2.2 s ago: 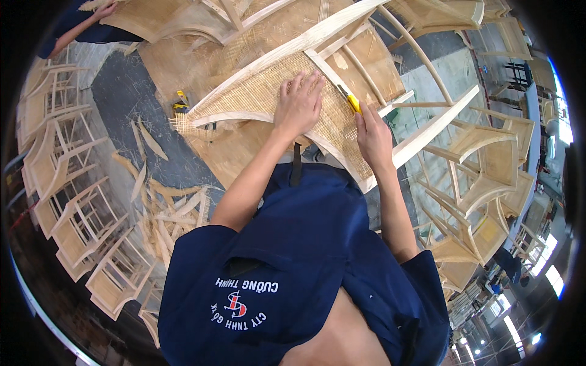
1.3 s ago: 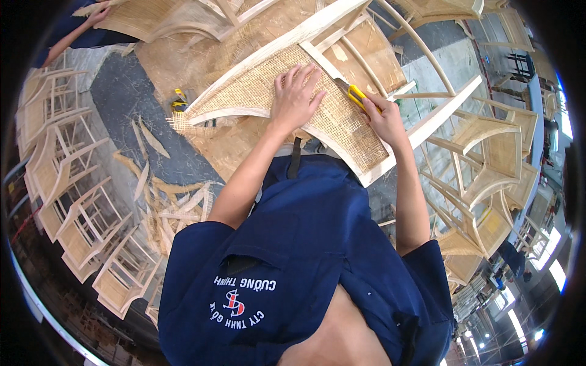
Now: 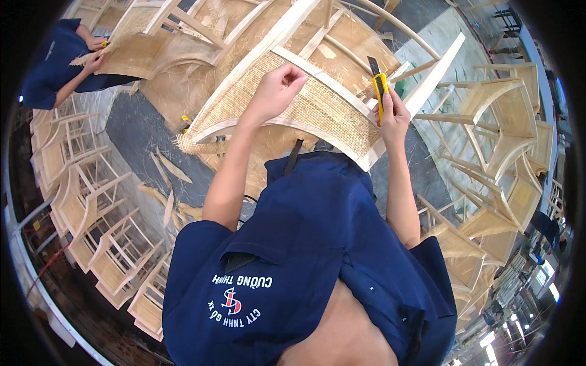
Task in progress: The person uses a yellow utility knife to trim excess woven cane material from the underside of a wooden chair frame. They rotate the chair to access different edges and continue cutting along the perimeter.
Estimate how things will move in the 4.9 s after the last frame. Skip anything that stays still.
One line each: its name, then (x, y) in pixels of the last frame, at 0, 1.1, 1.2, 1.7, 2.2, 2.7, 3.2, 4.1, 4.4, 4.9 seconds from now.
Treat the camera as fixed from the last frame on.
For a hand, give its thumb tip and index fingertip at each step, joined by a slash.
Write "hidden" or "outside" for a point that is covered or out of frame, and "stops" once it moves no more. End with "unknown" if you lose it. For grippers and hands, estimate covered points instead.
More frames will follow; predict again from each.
yellow utility knife: (380, 89) (397, 212) (385, 228) (373, 216) (348, 223) (327, 229) (270, 269) (269, 246) (272, 239) (258, 238)
dark-handled pliers: (221, 139) (221, 139) (221, 139) (221, 139) (221, 139) (221, 139) (227, 135) (190, 132) (183, 135) (183, 135)
left hand: (305, 80)/(303, 81) (379, 141)/(365, 106) (402, 175)/(405, 153) (278, 193)/(275, 192) (245, 221)/(244, 223) (229, 173)/(224, 166) (242, 149)/(230, 142) (205, 143)/(198, 140) (202, 113)/(204, 107) (233, 125)/(227, 87)
right hand: (386, 93)/(382, 82) (407, 211)/(403, 203) (391, 230)/(388, 222) (378, 216)/(373, 211) (351, 219)/(347, 218) (330, 225)/(325, 225) (272, 268)/(269, 268) (270, 245)/(267, 245) (273, 238)/(272, 236) (260, 237)/(258, 234)

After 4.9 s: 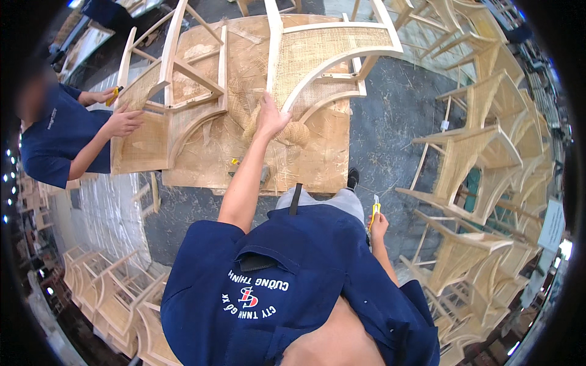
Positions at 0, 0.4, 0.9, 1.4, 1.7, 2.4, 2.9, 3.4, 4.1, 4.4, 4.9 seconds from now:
yellow utility knife: (375, 211) (369, 233) (383, 211) (369, 185) (344, 147) (285, 103) (288, 98) (284, 100) (284, 110) (283, 118) (281, 130)
wooden chair with woven cane panels: (311, 50) (319, 70) (315, 89) (315, 94) (317, 97) (327, 106) (331, 113) (329, 113) (324, 117) (322, 119) (318, 121)
strip of excess woven cane: (292, 134) (298, 153) (295, 180) (291, 185) (294, 189) (293, 193) (292, 197) (290, 197) (288, 199) (286, 204) hidden
left hand: (291, 112)/(263, 88) (292, 139)/(266, 115) (281, 168)/(260, 146) (286, 169)/(264, 149) (271, 145)/(261, 129) (280, 53)/(264, 55) (282, 55)/(269, 55) (277, 50)/(267, 48) (279, 49)/(271, 49) stops
right hand: (377, 209)/(372, 210) (371, 230)/(366, 231) (384, 209)/(380, 210) (366, 186)/(369, 181) (339, 153)/(350, 139) (285, 112)/(293, 97) (288, 111)/(293, 93) (284, 116)/(290, 94) (282, 125)/(290, 102) (281, 135)/(290, 111) (279, 144)/(289, 121)

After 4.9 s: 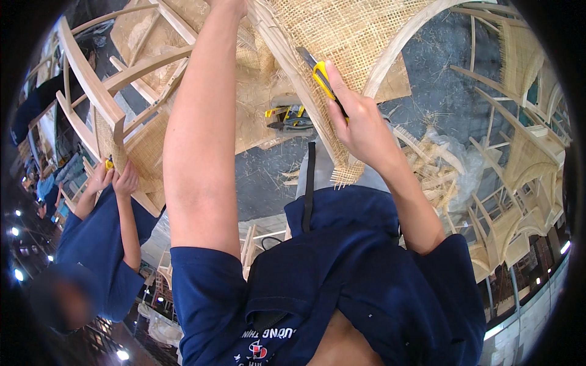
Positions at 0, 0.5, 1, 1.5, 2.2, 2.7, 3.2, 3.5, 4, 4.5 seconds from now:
yellow utility knife: (323, 80) (323, 86) (328, 99) (334, 109) (338, 123) (343, 143) (345, 155) (346, 158) (341, 182) (337, 184)
wooden chair with woven cane panels: (348, 23) (335, 29) (330, 36) (330, 41) (324, 50) (320, 58) (316, 67) (314, 70) (259, 70) (224, 60)
strip of excess woven cane: hidden hidden hidden hidden (365, 120) (363, 124) (361, 127) (361, 126) (341, 145) (328, 146)
right hand: (330, 101)/(328, 59) (335, 114)/(330, 73) (339, 126)/(335, 85) (345, 138)/(341, 97) (348, 151)/(345, 112) (351, 170)/(350, 135) (351, 181)/(353, 147) (354, 182)/(352, 150) (350, 199)/(337, 170) (344, 199)/(332, 171)

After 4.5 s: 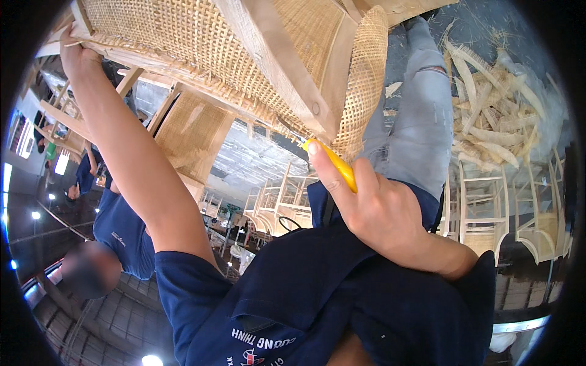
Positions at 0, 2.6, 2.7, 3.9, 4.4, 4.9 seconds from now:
yellow utility knife: (333, 162) (379, 149) (373, 147) (482, 28) (392, 128) (391, 124)
wooden chair with woven cane panels: (192, 32) outside outside (163, 98) stops
strip of excess woven cane: (364, 82) (395, 54) (392, 50) (379, 100) (358, 105) (359, 107)
right hand: (352, 181)/(318, 147) (400, 185)/(378, 141) (398, 183)/(374, 139) (483, 60)/outside (412, 147)/(380, 105) (408, 140)/(380, 100)

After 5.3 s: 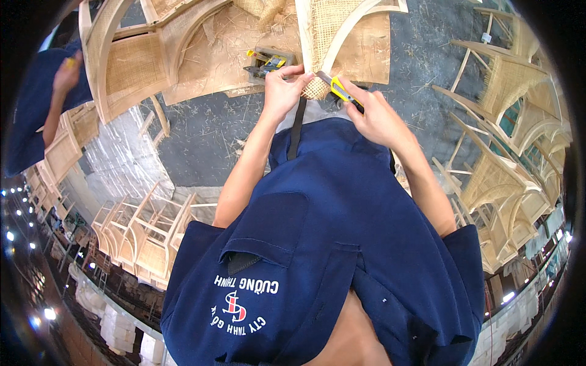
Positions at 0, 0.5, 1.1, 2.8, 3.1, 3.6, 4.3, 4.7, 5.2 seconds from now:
yellow utility knife: (342, 91) (348, 80) (348, 79) (394, 46) (421, 36) (382, 45) (332, 35) (329, 36) (347, 38)
strip of excess woven cane: (317, 89) (324, 86) (322, 88) (338, 77) (334, 81) (330, 80) (324, 86) stops
left hand: (312, 74)/(308, 69) (315, 71)/(308, 64) (312, 73)/(306, 66) (359, 91)/(348, 83) (323, 77)/(319, 78) (303, 83)/(294, 77) (334, 92)/(305, 69) (330, 93)/(307, 79) (324, 93)/(306, 81)
right hand: (349, 105)/(340, 79) (363, 90)/(339, 68) (361, 87)/(338, 65) (396, 56)/(389, 44) (450, 61)/(395, 21) (366, 49)/(357, 37) (318, 17)/(319, 27) (312, 15)/(318, 22) (350, 3)/(348, 11)

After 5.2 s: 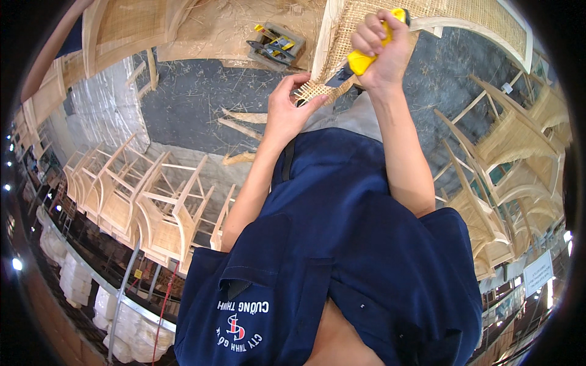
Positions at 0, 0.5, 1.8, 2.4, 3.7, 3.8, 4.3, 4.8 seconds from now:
yellow utility knife: (371, 50) (391, 50) (349, 42) (349, 31) (384, 30) (408, 39) (438, 70) (425, 68)
strip of excess woven cane: (328, 91) (327, 90) (324, 96) (319, 96) (334, 80) (322, 89) (287, 105) (267, 176)
left hand: (324, 96)/(309, 77) (324, 95)/(310, 76) (313, 89)/(308, 87) (308, 87)/(304, 88) (306, 75)/(298, 78) (288, 83)/(283, 84) (233, 117)/(230, 120) (256, 158)/(249, 155)
right hand: (389, 15)/(383, 22) (422, 11)/(418, 18) (338, 18)/(340, 21) (334, 17)/(333, 22) outside/(385, 4) (416, 10)/(412, 14) (451, 44)/(438, 41) (442, 46)/(428, 42)

